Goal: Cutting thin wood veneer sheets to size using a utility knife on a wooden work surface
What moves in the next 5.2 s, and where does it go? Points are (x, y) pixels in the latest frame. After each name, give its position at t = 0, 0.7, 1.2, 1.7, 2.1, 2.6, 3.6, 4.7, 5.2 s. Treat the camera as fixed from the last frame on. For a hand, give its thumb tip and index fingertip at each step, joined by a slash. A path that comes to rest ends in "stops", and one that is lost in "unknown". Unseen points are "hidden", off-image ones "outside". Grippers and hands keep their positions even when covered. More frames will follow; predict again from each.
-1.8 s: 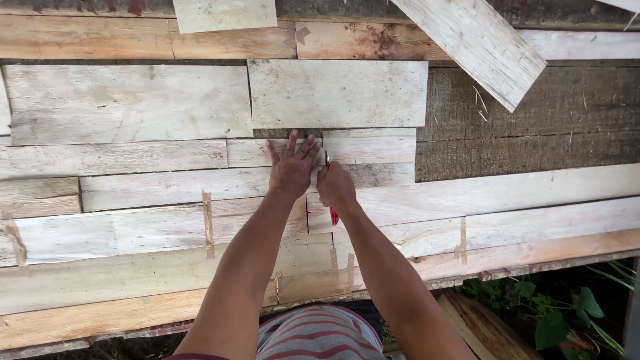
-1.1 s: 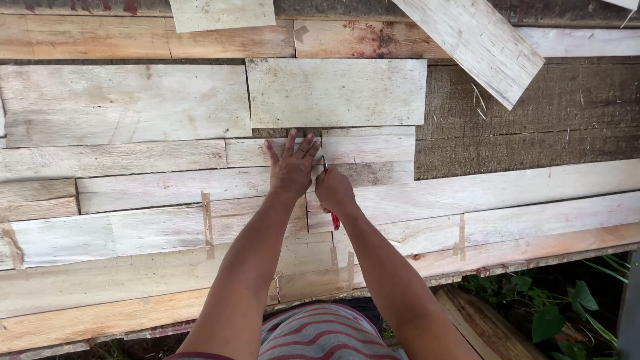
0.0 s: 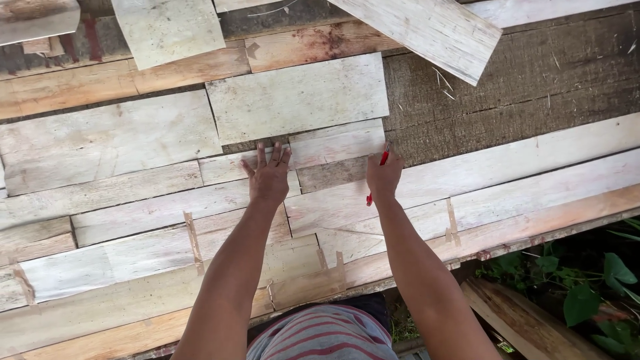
red utility knife: (378, 176) (366, 168) (363, 178) (301, 166) (301, 166) (298, 173) (375, 141) (308, 185) (310, 138)
small pinkish veneer strip: (338, 144) (334, 137) (368, 112) (368, 112) (368, 112) (368, 112) (370, 106) (259, 184) (260, 201)
left hand: (286, 171)/(288, 151) (287, 169)/(287, 150) (286, 170)/(287, 149) (251, 175)/(233, 150) (247, 181)/(226, 154) (245, 179)/(226, 155) (315, 161)/(302, 133) (236, 182)/(213, 167) (222, 163)/(211, 138)
right hand: (373, 157)/(387, 148) (371, 138)/(373, 142) (383, 148)/(372, 152) (293, 171)/(292, 150) (290, 177)/(288, 150) (290, 196)/(285, 153) (363, 145)/(383, 115) (307, 191)/(297, 167) (307, 137)/(303, 116)

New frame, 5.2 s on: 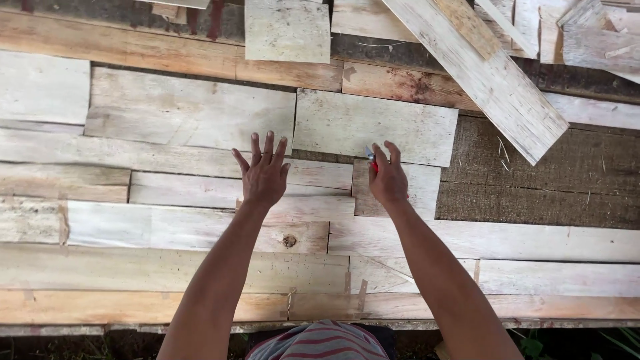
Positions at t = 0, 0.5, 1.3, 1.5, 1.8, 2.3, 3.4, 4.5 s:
red utility knife: (374, 166) (378, 159) (378, 159) (378, 160) (378, 160) (379, 160) (378, 158) (396, 151)
left hand: (288, 164)/(286, 139) (294, 144)/(298, 124) (292, 145)/(299, 126) (292, 145)/(299, 127) (292, 145)/(299, 128) (292, 145)/(298, 129) (290, 144)/(298, 129) (305, 135)/(294, 112)
right hand: (372, 164)/(374, 144) (366, 153)/(373, 132) (364, 155)/(371, 133) (363, 157)/(372, 132) (363, 157)/(372, 133) (363, 156)/(372, 132) (363, 156)/(372, 131) (379, 146)/(392, 126)

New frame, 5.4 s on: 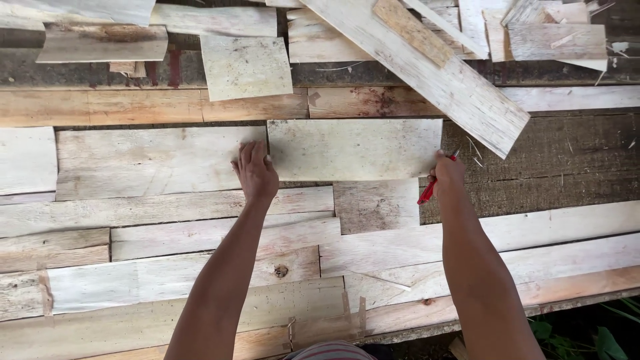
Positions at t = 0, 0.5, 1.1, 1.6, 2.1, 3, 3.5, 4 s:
red utility knife: (435, 181) (396, 244) (431, 277) (465, 227) (481, 129) (483, 61) (503, 81) (546, 90)
wide speckled cream veneer sheet: (355, 149) (356, 155) (389, 212) (405, 202) (395, 191) stops
grainy gray-brown veneer piece: (557, 42) (557, 42) (557, 42) (557, 42) (557, 42) (557, 42) (554, 38) outside
left hand: (268, 160)/(263, 142) (323, 179)/(317, 165) (371, 188)/(378, 181) (398, 178)/(403, 172) (408, 138)/(404, 118) (443, 102)/(440, 86) (479, 104)/(479, 87) (526, 105)/(515, 90)
right hand: (441, 153)/(440, 157) (412, 218)/(410, 224) (433, 249)/(423, 245) (461, 206)/(459, 202) (470, 125)/(473, 118) (467, 57)/(478, 55) (512, 54)/(508, 62) (538, 85)/(552, 83)

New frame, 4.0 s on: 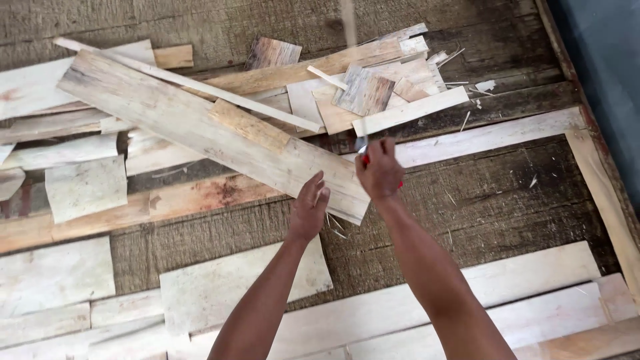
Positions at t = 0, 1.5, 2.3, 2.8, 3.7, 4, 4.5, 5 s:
red utility knife: (370, 162) (345, 351) (352, 342) (351, 343) (351, 293) (335, 255) (329, 249) (328, 250)
grainy gray-brown veneer piece: (354, 70) (304, 289) (312, 287) (312, 285) stops
left hand: (327, 188)/(323, 172) (296, 312)/(282, 283) (320, 292)/(305, 249) (318, 292)/(304, 249) (321, 294)/(309, 246) (323, 293)/(310, 245) stops
right hand: (363, 157)/(370, 155) (332, 347)/(335, 339) (341, 341)/(342, 334) (341, 341)/(347, 331) (343, 301)/(350, 282) (333, 271)/(340, 263) (325, 277)/(336, 262) (321, 283)/(333, 264)

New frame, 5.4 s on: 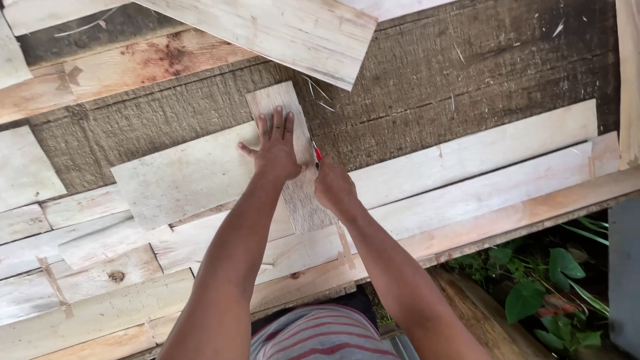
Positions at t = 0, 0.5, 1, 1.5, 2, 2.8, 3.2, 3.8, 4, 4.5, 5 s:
red utility knife: (318, 156) (330, 188) (310, 126) (310, 133) (323, 156) (312, 139) (319, 129) (320, 161) (326, 176) (319, 160) (317, 156)
right hand: (320, 179)/(325, 165) (333, 207)/(338, 202) (314, 144)/(318, 139) (307, 156)/(314, 146) (324, 177)/(328, 167) (311, 160)/(315, 154) (317, 149)/(326, 144) (319, 183)/(326, 173) (329, 195)/(334, 187) (319, 178)/(325, 173) (315, 176)/(321, 170)

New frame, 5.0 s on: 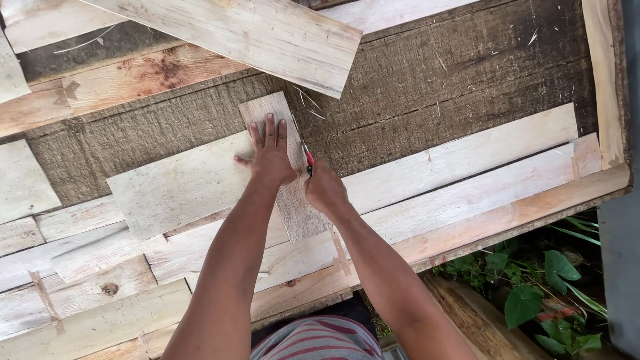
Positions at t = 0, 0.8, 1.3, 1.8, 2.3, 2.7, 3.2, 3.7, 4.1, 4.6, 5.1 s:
red utility knife: (309, 161) (311, 166) (318, 189) (325, 194) (309, 157) (309, 162) (317, 184) (323, 193) (312, 160) (312, 166) (318, 189)
right hand: (308, 180)/(314, 175) (311, 186)/(316, 178) (319, 207)/(322, 198) (325, 214)/(329, 208) (308, 175)/(315, 171) (311, 180)/(317, 166) (319, 204)/(324, 192) (323, 215)/(328, 209) (310, 178)/(316, 171) (313, 183)/(317, 178) (320, 208)/(325, 199)

